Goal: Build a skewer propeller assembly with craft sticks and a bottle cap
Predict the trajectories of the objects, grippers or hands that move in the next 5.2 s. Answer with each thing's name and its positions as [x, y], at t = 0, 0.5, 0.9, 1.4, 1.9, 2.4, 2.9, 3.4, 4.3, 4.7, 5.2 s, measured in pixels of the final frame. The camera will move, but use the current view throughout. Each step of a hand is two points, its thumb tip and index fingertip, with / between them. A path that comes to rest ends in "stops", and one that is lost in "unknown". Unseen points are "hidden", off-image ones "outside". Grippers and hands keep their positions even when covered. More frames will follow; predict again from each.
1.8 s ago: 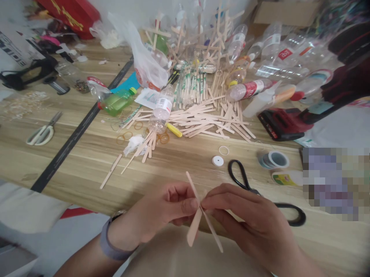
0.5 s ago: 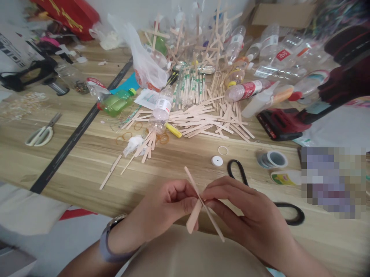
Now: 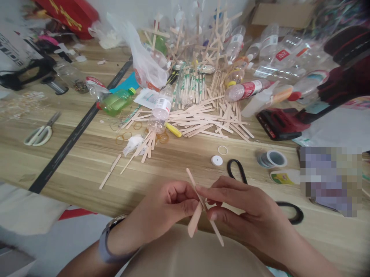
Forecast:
crossed craft-stick propeller on a skewer: [202, 203] [202, 205] [203, 204] [204, 204] [209, 190] [210, 192] [215, 186] [215, 183] [191, 143] [189, 145] [212, 160]
black scissors: [244, 179] [244, 179] [244, 179] [244, 179] [257, 196] [255, 193] [266, 199] [287, 208] [250, 202] [266, 182] [292, 164]
left hand: [205, 202]/[203, 211] [213, 205]/[209, 215] [212, 206]/[207, 216] [215, 206]/[208, 216] [213, 187]/[209, 199] [213, 190]/[208, 201] [218, 187]/[215, 194] [218, 187]/[214, 193] [188, 149]/[189, 152] [190, 150]/[188, 154] [209, 164]/[210, 176]
right hand: [206, 209]/[191, 192] [205, 214]/[190, 198] [206, 218]/[187, 207] [205, 213]/[192, 196] [244, 180]/[229, 171] [278, 206]/[263, 198] unknown

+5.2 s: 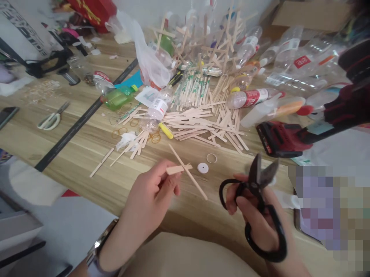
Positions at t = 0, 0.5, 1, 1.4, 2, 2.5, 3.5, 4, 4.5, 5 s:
crossed craft-stick propeller on a skewer: [186, 168] [211, 200] [186, 190] [186, 188] [185, 199] [186, 196] [186, 197] [187, 199] [185, 194] [182, 196]
black scissors: [256, 187] [234, 213] [195, 202] [193, 197] [191, 208] [191, 204] [192, 206] [191, 209] [192, 207] [226, 204]
left hand: [180, 172]/[180, 184] [206, 196]/[202, 216] [182, 190]/[179, 205] [179, 188]/[176, 205] [176, 200]/[172, 217] [174, 198]/[176, 211] [175, 198]/[175, 213] [174, 201]/[178, 214] [176, 195]/[179, 207] [175, 197]/[173, 213]
right hand: [235, 193]/[231, 180] [222, 221]/[216, 208] [192, 218]/[188, 201] [187, 212]/[186, 197] [197, 215]/[192, 201] [194, 211]/[189, 190] [195, 212]/[197, 191] [195, 215]/[189, 199] [192, 212]/[188, 218] [209, 214]/[216, 195]

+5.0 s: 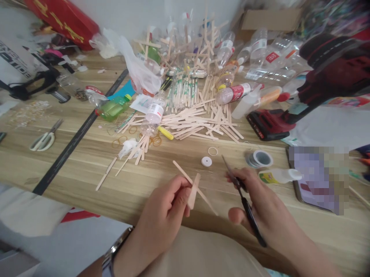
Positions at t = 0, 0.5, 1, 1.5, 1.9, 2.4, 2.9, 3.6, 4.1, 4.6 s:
crossed craft-stick propeller on a skewer: [195, 187] [199, 194] [199, 194] [198, 195] [200, 196] [201, 197] [201, 198] [202, 198] [202, 199] [201, 194]
black scissors: [236, 182] [212, 200] [212, 201] [210, 202] [211, 202] [211, 202] [212, 201] [214, 205] [212, 205] [236, 176]
left hand: [189, 189]/[189, 203] [196, 193]/[195, 208] [196, 195]/[192, 210] [196, 193]/[192, 210] [197, 195]/[194, 213] [196, 196]/[196, 211] [195, 196]/[198, 209] [196, 199]/[192, 215] [193, 203]/[195, 216] [196, 193]/[189, 219]
right hand: [223, 198]/[225, 180] [216, 205]/[205, 199] [212, 211]/[203, 199] [214, 205]/[203, 203] [213, 205]/[206, 207] [198, 218]/[205, 205] [205, 216]/[215, 216] [202, 225]/[205, 207] [210, 215]/[208, 218] [233, 183]/[236, 177]

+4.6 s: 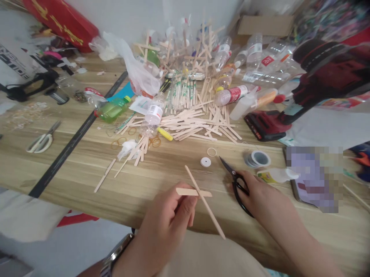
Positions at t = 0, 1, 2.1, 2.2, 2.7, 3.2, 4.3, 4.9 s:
crossed craft-stick propeller on a skewer: [201, 193] [208, 209] [209, 203] [209, 202] [209, 201] [210, 202] [211, 203] [214, 210]
left hand: [196, 192]/[189, 219] [197, 210]/[205, 228] [197, 203]/[203, 221] [198, 201]/[205, 217] [187, 209]/[209, 215] [191, 210]/[213, 208] [199, 205]/[204, 222] [200, 213]/[216, 221]
right hand: [232, 183]/[235, 177] [212, 232]/[205, 195] [211, 222]/[204, 185] [212, 218]/[205, 183] [210, 207]/[211, 200] [211, 207]/[211, 195] [213, 207]/[204, 194] [209, 210]/[206, 208]

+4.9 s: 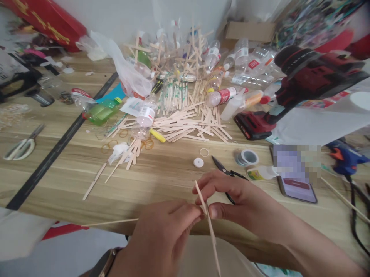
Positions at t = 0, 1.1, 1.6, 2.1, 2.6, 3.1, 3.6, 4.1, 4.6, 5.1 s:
crossed craft-stick propeller on a skewer: [205, 210] [197, 207] [194, 202] [189, 194] [196, 201] [196, 201] [195, 200] [185, 181] [193, 193] [188, 187]
left hand: [192, 215]/[208, 221] [179, 214]/[194, 218] [177, 213]/[193, 215] [177, 198]/[188, 208] [177, 209]/[195, 212] [175, 211]/[193, 214] [175, 210]/[192, 211] [178, 184]/[180, 197] [185, 195]/[181, 213] [178, 191]/[189, 201]
right hand: [200, 211]/[198, 209] [203, 199]/[194, 210] [200, 195]/[194, 209] [199, 187]/[198, 196] [203, 191]/[199, 205] [204, 192]/[198, 207] [202, 189]/[199, 205] [199, 179]/[198, 184] [189, 185]/[199, 191] [188, 190]/[189, 178]

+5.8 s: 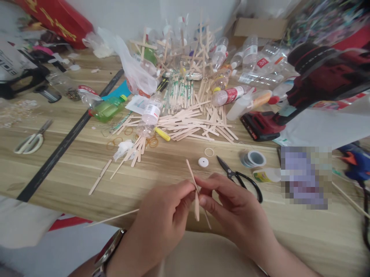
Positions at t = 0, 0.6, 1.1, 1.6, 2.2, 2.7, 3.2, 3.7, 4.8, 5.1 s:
crossed craft-stick propeller on a skewer: [197, 192] [200, 197] [200, 204] [199, 207] [197, 206] [199, 206] [200, 206] [200, 205] [205, 206] [204, 204]
left hand: [190, 193]/[191, 212] [191, 194]/[202, 204] [194, 199]/[199, 213] [196, 199]/[191, 224] [194, 200]/[191, 223] [192, 201]/[190, 225] [190, 204]/[192, 224] [195, 203]/[195, 223] [198, 205]/[198, 225] [198, 199]/[199, 219]
right hand: [197, 196]/[191, 182] [201, 199]/[195, 191] [199, 205]/[195, 194] [199, 206]/[201, 217] [198, 205]/[199, 217] [201, 206]/[201, 217] [201, 208]/[201, 215] [201, 202]/[202, 212] [202, 204]/[208, 211] [201, 200]/[206, 207]

